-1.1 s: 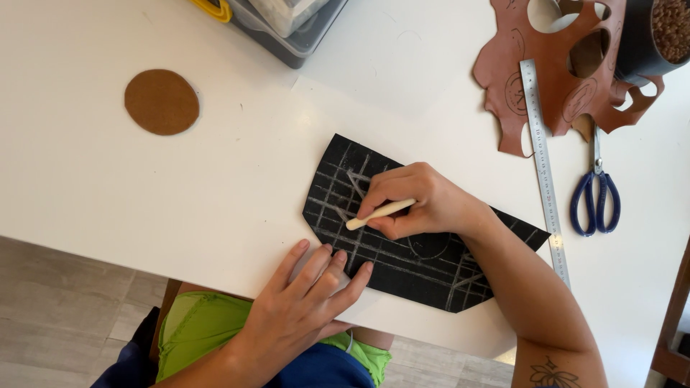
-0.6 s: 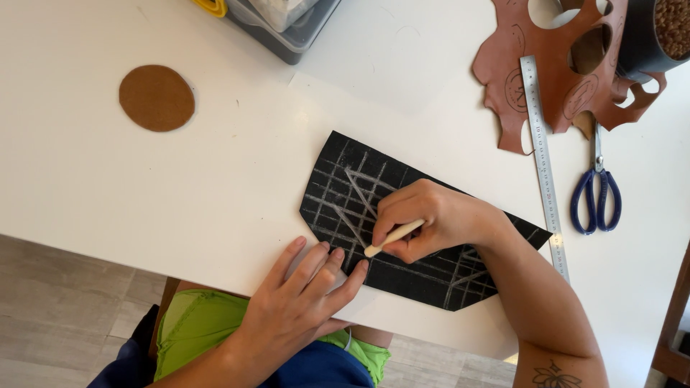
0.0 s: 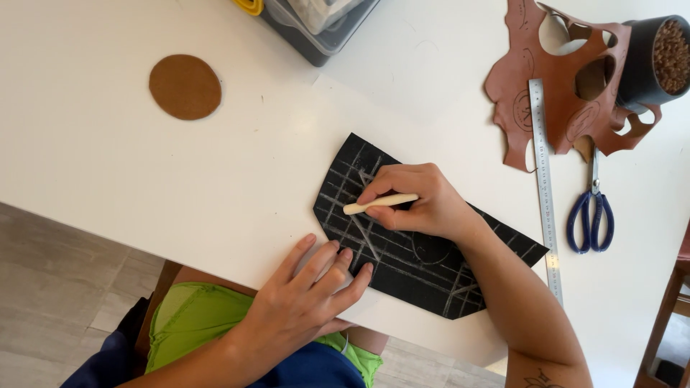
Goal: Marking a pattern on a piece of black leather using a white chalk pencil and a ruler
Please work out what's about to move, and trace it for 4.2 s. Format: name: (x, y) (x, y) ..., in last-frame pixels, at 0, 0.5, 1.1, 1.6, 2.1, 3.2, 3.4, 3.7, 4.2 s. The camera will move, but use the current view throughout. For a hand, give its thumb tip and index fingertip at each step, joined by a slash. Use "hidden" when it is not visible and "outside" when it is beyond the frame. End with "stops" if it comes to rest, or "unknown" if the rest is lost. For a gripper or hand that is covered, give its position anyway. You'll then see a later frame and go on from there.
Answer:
white chalk pencil: (381, 203) (392, 222) (407, 246) (454, 320) (494, 385) (402, 297) (423, 294) (435, 297) (473, 332)
black leather piece with chalk lines: (423, 242) (424, 253) (416, 277) (417, 243) (430, 247) (455, 244) stops
left hand: (355, 317)/(366, 269) (353, 319)/(366, 269) (359, 320)/(367, 268) (355, 329)/(359, 269) (362, 311)/(378, 301) (364, 301)/(371, 296) (363, 299)/(373, 297) (363, 299)/(374, 297) (365, 325)/(369, 299)
right hand: (367, 209)/(361, 202) (377, 231)/(371, 227) (393, 256)/(389, 259) outside/(664, 381) (489, 382)/(487, 373) (392, 278)/(397, 279) (411, 276)/(417, 276) (425, 278)/(428, 278) (465, 318)/(474, 318)

